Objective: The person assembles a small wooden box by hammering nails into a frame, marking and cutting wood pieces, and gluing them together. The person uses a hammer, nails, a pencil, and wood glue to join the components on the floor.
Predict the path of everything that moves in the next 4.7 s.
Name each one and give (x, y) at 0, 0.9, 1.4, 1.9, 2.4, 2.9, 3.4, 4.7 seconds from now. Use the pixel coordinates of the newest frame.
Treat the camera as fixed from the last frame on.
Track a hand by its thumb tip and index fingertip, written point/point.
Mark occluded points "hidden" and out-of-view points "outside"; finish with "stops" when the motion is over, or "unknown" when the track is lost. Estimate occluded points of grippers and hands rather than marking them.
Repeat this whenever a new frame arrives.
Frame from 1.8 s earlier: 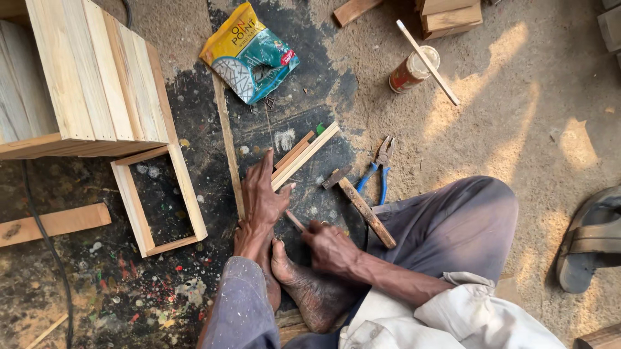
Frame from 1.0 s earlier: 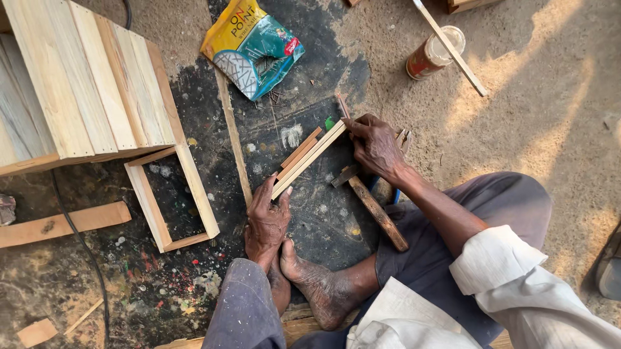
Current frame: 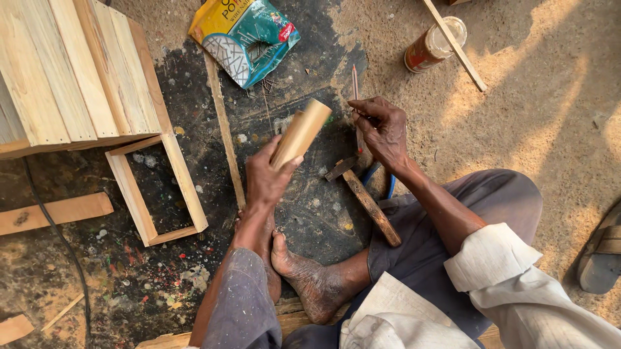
pen with orange end: (357, 107) (380, 112) (361, 133) (370, 120) (347, 154) (350, 144) (347, 138) (350, 132)
long pale wood strip: (305, 135) (304, 160) (310, 161) (312, 167) (301, 168) stops
long pale wood strip with grey grain: (298, 132) (303, 155) (308, 157) (311, 164) (300, 164) stops
short brown wood piece: (290, 135) (300, 152) (301, 154) (302, 160) (294, 159) (299, 159) stops
short brown wood piece: (287, 129) (302, 146) (300, 149) (304, 152) (295, 153) (300, 152) stops
left hand: (293, 161)/(282, 139) (297, 169)/(283, 137) (299, 168)/(276, 128) (286, 175)/(289, 156) (284, 174)/(288, 152) (290, 173)/(289, 150) (286, 174)/(286, 149) (309, 173)/(296, 149)
right hand: (357, 116)/(349, 104) (374, 114)/(366, 106) (338, 135)/(330, 128) (355, 120)/(348, 117) (327, 149)/(320, 147) (332, 141)/(327, 140) (328, 140)/(325, 129) (338, 128)/(331, 120)

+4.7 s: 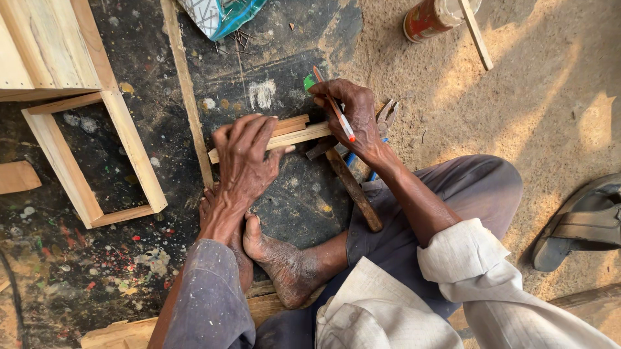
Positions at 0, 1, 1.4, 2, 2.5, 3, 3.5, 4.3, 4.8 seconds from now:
pen with orange end: (334, 105) (321, 125) (315, 127) (325, 122) (337, 155) (339, 134) (339, 113) (324, 129) (347, 125)
long pale wood strip: (278, 143) (273, 147) (265, 150) (266, 148) (224, 154) (224, 154) (275, 146) (266, 145) (266, 144)
long pale wood strip with grey grain: (278, 139) (273, 142) (265, 145) (265, 143) (221, 148) (221, 148) (274, 142) (265, 141) (265, 141)
short brown wood piece: (281, 131) (306, 120) (291, 124) (286, 121) (286, 121) (286, 121) (287, 128) (282, 125) (278, 126)
short brown wood piece: (283, 122) (282, 125) (272, 128) (282, 124) (283, 141) (253, 109) (279, 126) stops
left hand: (286, 148)/(272, 120) (274, 110)/(276, 116) (234, 97)/(234, 97) (150, 102)/(149, 98) (253, 154)/(259, 151) (246, 123)/(251, 107) (262, 143)/(269, 120) (267, 150)/(263, 120) (270, 148)/(264, 120)
right hand: (320, 99)/(313, 89) (307, 125)/(304, 108) (304, 126)/(297, 115) (318, 124)/(311, 110) (316, 159)/(318, 144) (311, 135)/(314, 118) (318, 117)/(320, 95) (317, 140)/(307, 113) (324, 130)/(314, 101)

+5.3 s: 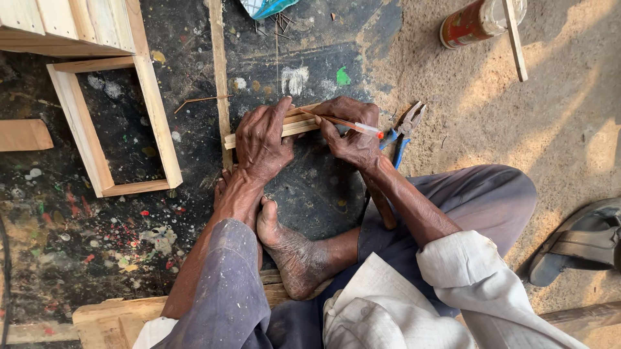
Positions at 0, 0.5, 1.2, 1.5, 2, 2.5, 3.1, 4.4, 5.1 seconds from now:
pen with orange end: (342, 123) (347, 121) (355, 130) (345, 131) (351, 132) (358, 133) (403, 120) (408, 98) (408, 98)
long pale wood strip: (288, 131) (289, 130) (289, 131) (288, 131) (288, 131) (289, 129) (292, 130) (265, 102) (265, 102)
long pale wood strip with grey grain: (288, 126) (288, 125) (288, 126) (288, 126) (288, 126) (288, 126) (291, 125) (262, 97) (262, 97)
short brown wood piece: (296, 118) (299, 117) (304, 117) (304, 116) (306, 116) (305, 115) (305, 115) (263, 83) (324, 109)
short brown wood piece: (299, 111) (301, 111) (303, 110) (304, 110) (304, 110) (304, 110) (303, 110) (256, 74) (250, 76)
left hand: (286, 135)/(286, 98) (285, 136)/(285, 100) (285, 137)/(287, 100) (285, 137)/(288, 101) (284, 136)/(288, 101) (288, 137)/(288, 101) (290, 135)/(288, 102) (235, 76)/(238, 75) (283, 110)/(287, 105)
right hand: (320, 118)/(314, 109) (323, 122)/(318, 113) (330, 126)/(324, 120) (325, 128)/(318, 120) (329, 131)/(323, 123) (337, 134)/(328, 124) (371, 112)/(364, 109) (395, 118)/(390, 98) (333, 131)/(334, 100)

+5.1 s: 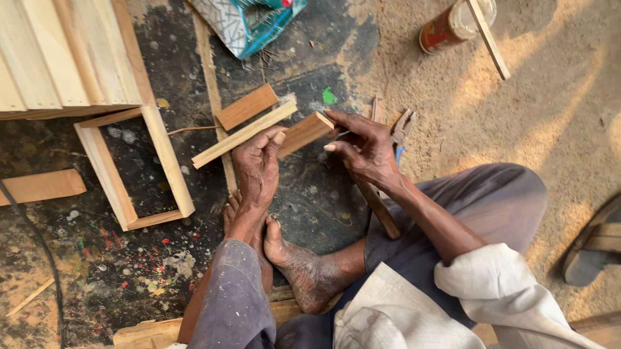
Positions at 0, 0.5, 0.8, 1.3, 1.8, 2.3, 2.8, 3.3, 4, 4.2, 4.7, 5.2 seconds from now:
long pale wood strip: (245, 136) (245, 136) (245, 136) (245, 136) (245, 136) (245, 136) (245, 136) (254, 132) (273, 136) (271, 137) (273, 145) (283, 149)
long pale wood strip with grey grain: (244, 131) (244, 131) (244, 131) (244, 131) (244, 131) (244, 131) (244, 131) (253, 126) (258, 128) (249, 119) stops
short brown wood piece: (302, 135) (322, 147) (327, 137) (319, 143) (300, 144) (289, 147) (292, 148) (315, 139) (319, 133) (323, 129) (321, 133) (320, 137)
left hand: (279, 134)/(284, 128) (292, 145)/(296, 138) (249, 143)/(243, 129) (314, 157)/(313, 136) (307, 156)/(306, 149) (293, 157)/(298, 154) (302, 161)/(309, 165) (250, 142)/(245, 129) (259, 155)/(264, 141) (265, 147)/(264, 135) (255, 160)/(265, 139) (262, 174)/(280, 144)
right hand: (330, 147)/(328, 117) (333, 159)/(323, 131) (335, 149)/(328, 125) (324, 149)/(316, 133) (320, 158)/(314, 130) (319, 165)/(314, 146) (316, 157)/(305, 129) (321, 155)/(318, 117) (328, 144)/(320, 115) (333, 141)/(322, 113) (335, 141)/(320, 118) (341, 144)/(320, 117)

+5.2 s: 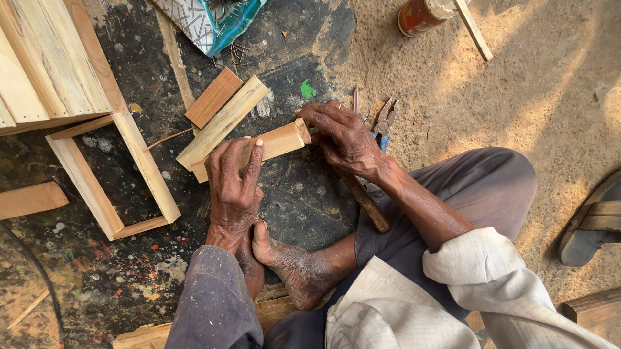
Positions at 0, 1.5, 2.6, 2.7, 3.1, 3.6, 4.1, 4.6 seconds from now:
thin glue applicator stick: (472, 27) (472, 27) outside outside outside outside outside (480, 21)
short brown wood piece: (303, 132) (316, 83) (332, 80) stops
left hand: (247, 173)/(261, 142) (258, 151)/(259, 130) (259, 149)/(249, 129) (263, 150)/(250, 128) (313, 105)/(297, 67) (269, 86)/(261, 62) (235, 64)/(240, 54) (221, 73)/(226, 60)
right hand: (326, 137)/(301, 111) (333, 87)/(312, 68) (484, 40)/(465, 4) (464, 44)/(447, 15) (473, 45)/(479, 34) (453, 55)/(472, 29) (430, 57)/(460, 12) (474, 77)/(532, 33)

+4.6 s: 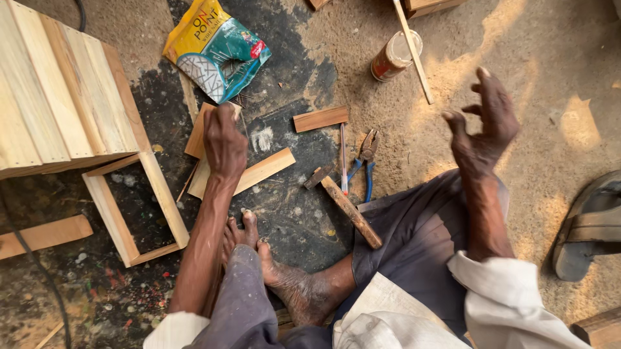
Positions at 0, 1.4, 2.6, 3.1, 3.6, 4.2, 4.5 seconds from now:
wooden-handled hammer: (346, 208) (335, 196) (354, 184) (335, 164) stops
left hand: (230, 118)/(234, 107) (250, 182)/(254, 172) (305, 149)/(303, 139) (306, 148)/(301, 133) (304, 148)/(301, 133) (315, 154)/(305, 134) (315, 152)/(301, 130)
right hand: (440, 109)/(478, 73) (352, 217)/(334, 194) (354, 207)/(365, 172) (349, 187)/(345, 161) stops

